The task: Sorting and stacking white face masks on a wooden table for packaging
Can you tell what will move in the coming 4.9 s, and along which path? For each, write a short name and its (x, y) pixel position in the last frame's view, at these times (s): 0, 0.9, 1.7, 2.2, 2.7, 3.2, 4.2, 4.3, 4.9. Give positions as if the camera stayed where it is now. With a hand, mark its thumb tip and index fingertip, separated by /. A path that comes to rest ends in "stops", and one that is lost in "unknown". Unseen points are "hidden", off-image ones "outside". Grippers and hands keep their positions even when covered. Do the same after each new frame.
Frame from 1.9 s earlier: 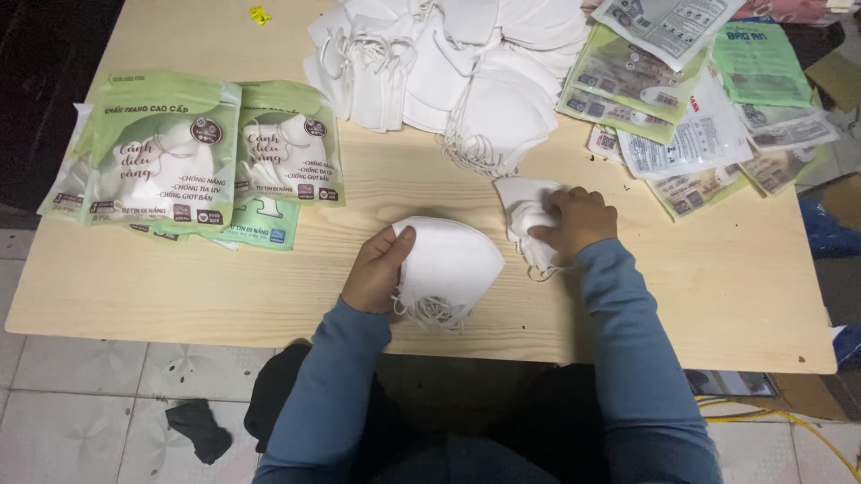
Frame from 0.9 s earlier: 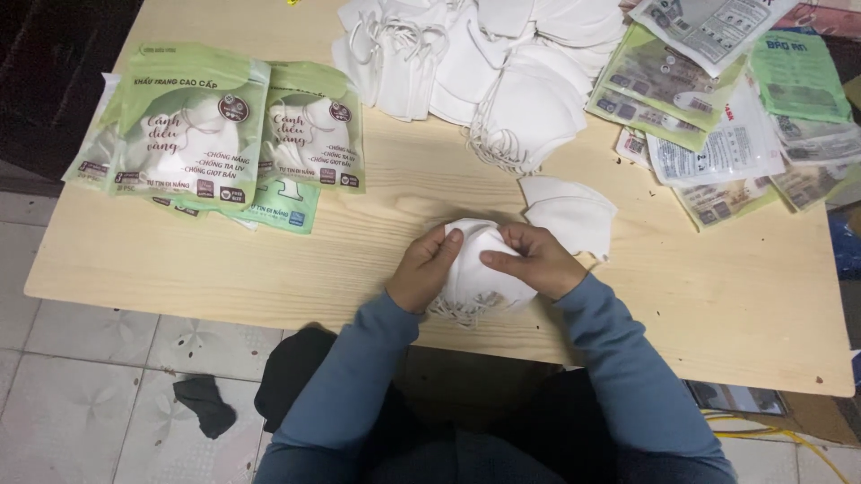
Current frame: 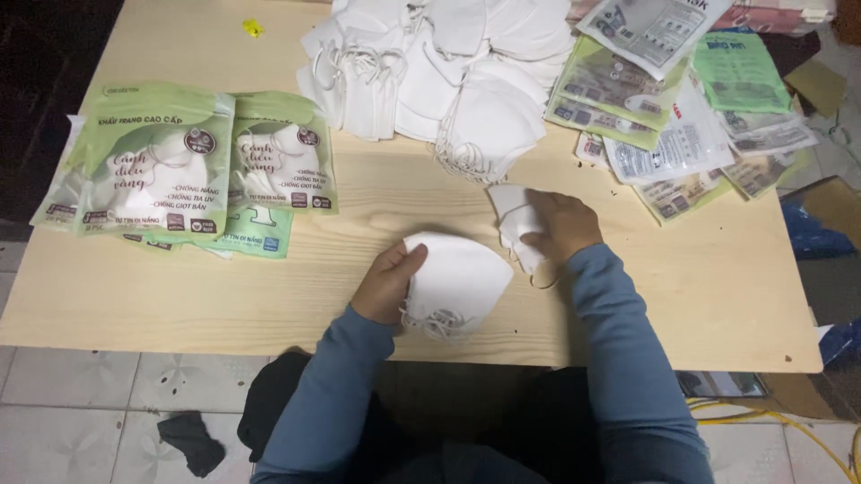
stack of white face masks: (455, 282) (438, 280) (445, 275) (433, 275) (409, 284) (419, 275) (418, 278) (421, 275) (528, 211)
stack of white face masks: hidden hidden hidden hidden hidden hidden (374, 241) (379, 243) (459, 275)
white face mask: (522, 231) (471, 264) hidden hidden hidden hidden hidden hidden hidden
white face mask: hidden (540, 209) (523, 215) (547, 197) (479, 250) (501, 224) hidden hidden hidden
left hand: (430, 242)/(439, 249) (430, 240)/(446, 241) (418, 251)/(425, 251) (414, 253)/(429, 243) (405, 229)/(426, 238) (406, 230)/(422, 241) (321, 214)/(331, 198) (327, 218)/(335, 201) (422, 246)/(427, 243)
right hand: (524, 238)/(530, 193) (483, 243)/(486, 240) (533, 217)/(556, 178) (571, 184)/(575, 181) (495, 227)/(498, 215) (526, 208)/(529, 203) (426, 278)/(445, 219) (429, 278)/(446, 220) (542, 216)/(568, 166)

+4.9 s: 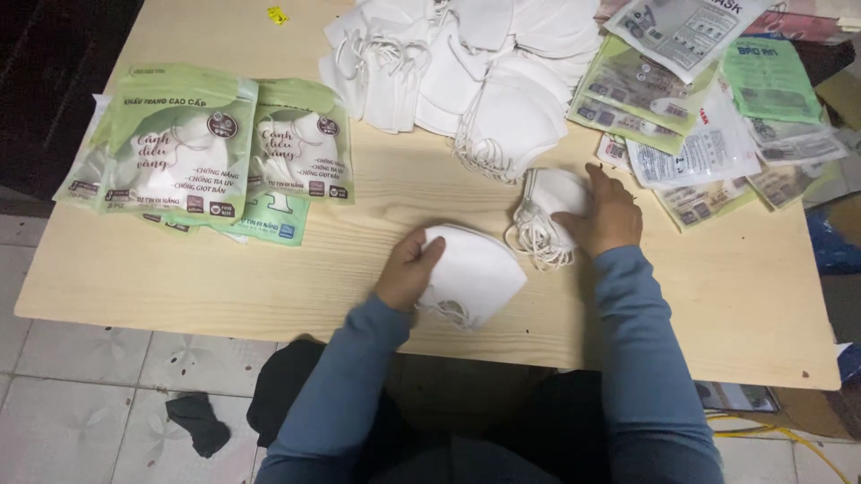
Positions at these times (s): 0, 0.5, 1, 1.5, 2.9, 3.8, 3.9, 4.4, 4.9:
white face mask: hidden (557, 198) (553, 199) (484, 258) (486, 266) hidden hidden hidden hidden
white face mask: hidden hidden hidden (562, 203) (562, 203) (555, 206) (556, 206) (544, 217) (478, 262)
left hand: (435, 242)/(440, 239) (449, 238)/(452, 230) (439, 233)/(449, 233) (436, 230)/(450, 226) (434, 235)/(447, 232) (440, 234)/(450, 227) (441, 235)/(451, 228) (433, 236)/(443, 232) (445, 235)/(456, 230)
right hand: (558, 217)/(587, 168) (558, 216)/(588, 183) (574, 188)/(586, 179) (493, 235)/(498, 220) (507, 230)/(508, 222) (559, 217)/(586, 190) (556, 219)/(587, 189) (558, 198)/(566, 193) (485, 242)/(492, 240)

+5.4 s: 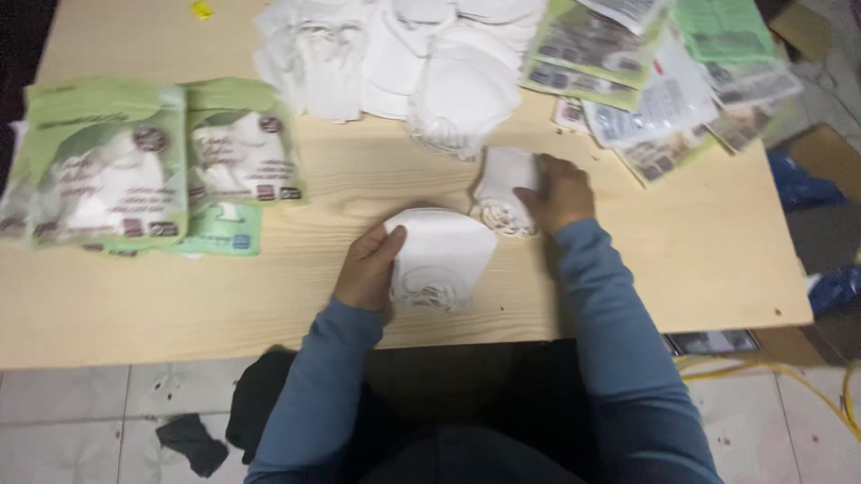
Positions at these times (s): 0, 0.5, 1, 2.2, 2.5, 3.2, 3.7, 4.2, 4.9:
white face mask: (511, 177) (511, 173) (440, 230) hidden hidden hidden hidden hidden hidden
white face mask: hidden hidden hidden (518, 174) (518, 174) (519, 169) (518, 168) (443, 254) hidden
right hand: (518, 190)/(539, 157) (525, 175)/(532, 161) (454, 216)/(457, 201) (518, 194)/(548, 151) (520, 196)/(553, 143) (516, 193)/(548, 153) (550, 154)/(553, 150) (463, 214)/(464, 204) (526, 182)/(538, 159)

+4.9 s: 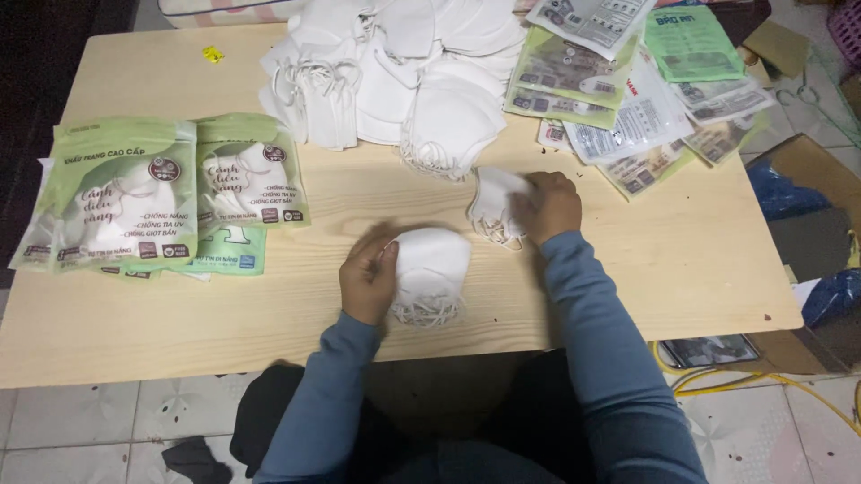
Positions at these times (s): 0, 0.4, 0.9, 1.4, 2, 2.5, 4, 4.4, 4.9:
stack of white face masks: (430, 272) (418, 266) (423, 279) (423, 276) (413, 278) (411, 279) (416, 281) (416, 280) (409, 283)
white face mask: (503, 196) (481, 226) (446, 260) hidden hidden hidden hidden hidden hidden
white face mask: hidden hidden (512, 190) (504, 194) (472, 231) (435, 268) hidden hidden hidden
white face mask: hidden hidden hidden hidden hidden (508, 196) (507, 205) (495, 198) (433, 270)
right hand: (516, 200)/(527, 178) (501, 201)/(499, 196) (457, 232)/(460, 223) (511, 208)/(533, 171) (478, 209)/(482, 201) (449, 247)/(456, 242) (528, 197)/(531, 183) (526, 188)/(528, 186) (447, 252)/(453, 249)

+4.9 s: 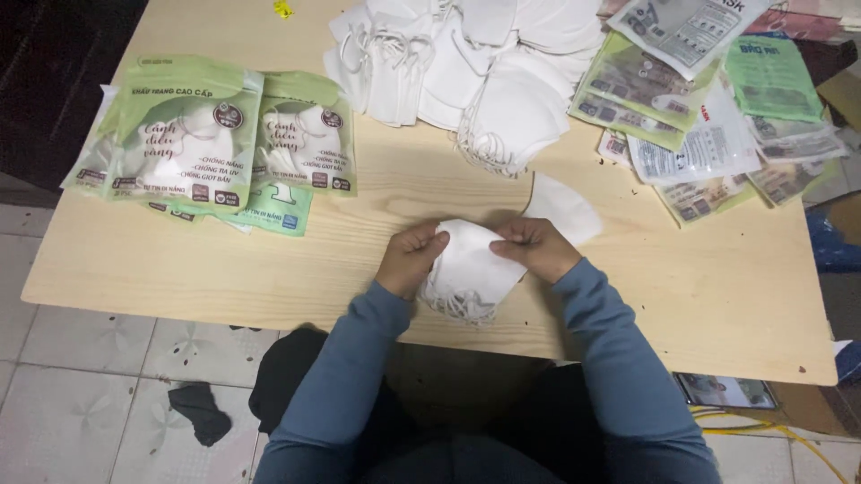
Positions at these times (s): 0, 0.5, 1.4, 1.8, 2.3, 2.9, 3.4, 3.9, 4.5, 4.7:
stack of white face masks: (468, 272) (484, 267) (483, 260) (445, 273) (469, 158) (460, 165) stops
white face mask: (562, 210) (554, 208) (469, 240) (363, 187) (412, 217) (427, 227) (428, 234) hidden hidden hidden
white face mask: hidden hidden hidden hidden hidden (515, 162) (506, 208) (468, 249) (453, 244) (451, 243)
left hand: (447, 232)/(452, 227) (439, 237)/(444, 228) (433, 222)/(434, 221) (317, 193)/(329, 185) (384, 205)/(389, 191) (404, 210)/(415, 206) (413, 209)/(424, 205) (433, 218)/(442, 212) stops
right hand: (489, 246)/(495, 244) (563, 214)/(588, 190) (494, 233)/(504, 219) (448, 283)/(460, 238) (519, 172)/(535, 129) (527, 175)/(535, 147) (532, 189)/(539, 180) (485, 230)/(488, 222) (518, 174)/(535, 143) (521, 169)/(536, 155)

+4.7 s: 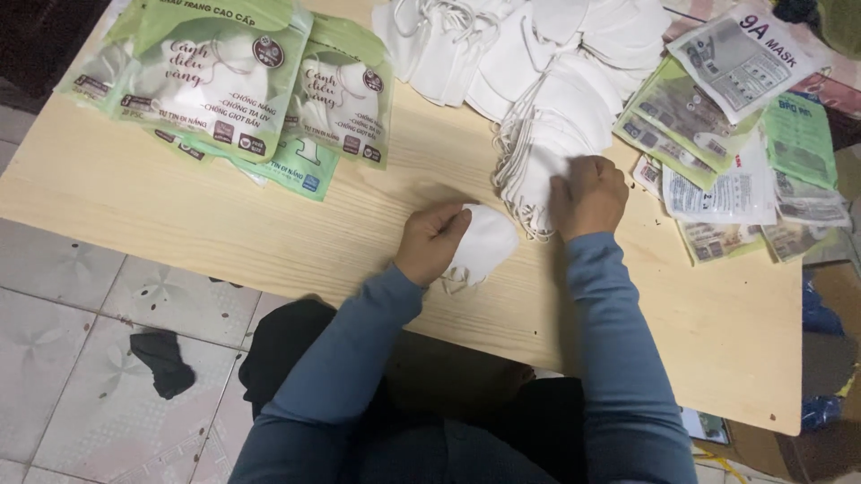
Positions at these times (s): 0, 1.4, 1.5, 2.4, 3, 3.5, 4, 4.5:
white face mask: (549, 172) (491, 249) (491, 248) (468, 212) (463, 207) (490, 241) hidden hidden
white face mask: hidden hidden hidden hidden (554, 165) (557, 186) (511, 263) (506, 268)
left hand: (469, 208)/(477, 214) (470, 209)/(481, 207) (471, 212)/(480, 205) (445, 194)/(452, 178) (437, 189)/(444, 172) (462, 207)/(471, 195) (476, 219)/(486, 215) (486, 230)/(497, 229)
right hand: (558, 179)/(576, 168) (544, 164)/(548, 162) (537, 157)/(553, 140) (541, 143)/(554, 126) (564, 177)/(565, 163) (571, 188)/(591, 183) (523, 242)/(530, 224) (507, 245)/(513, 225)

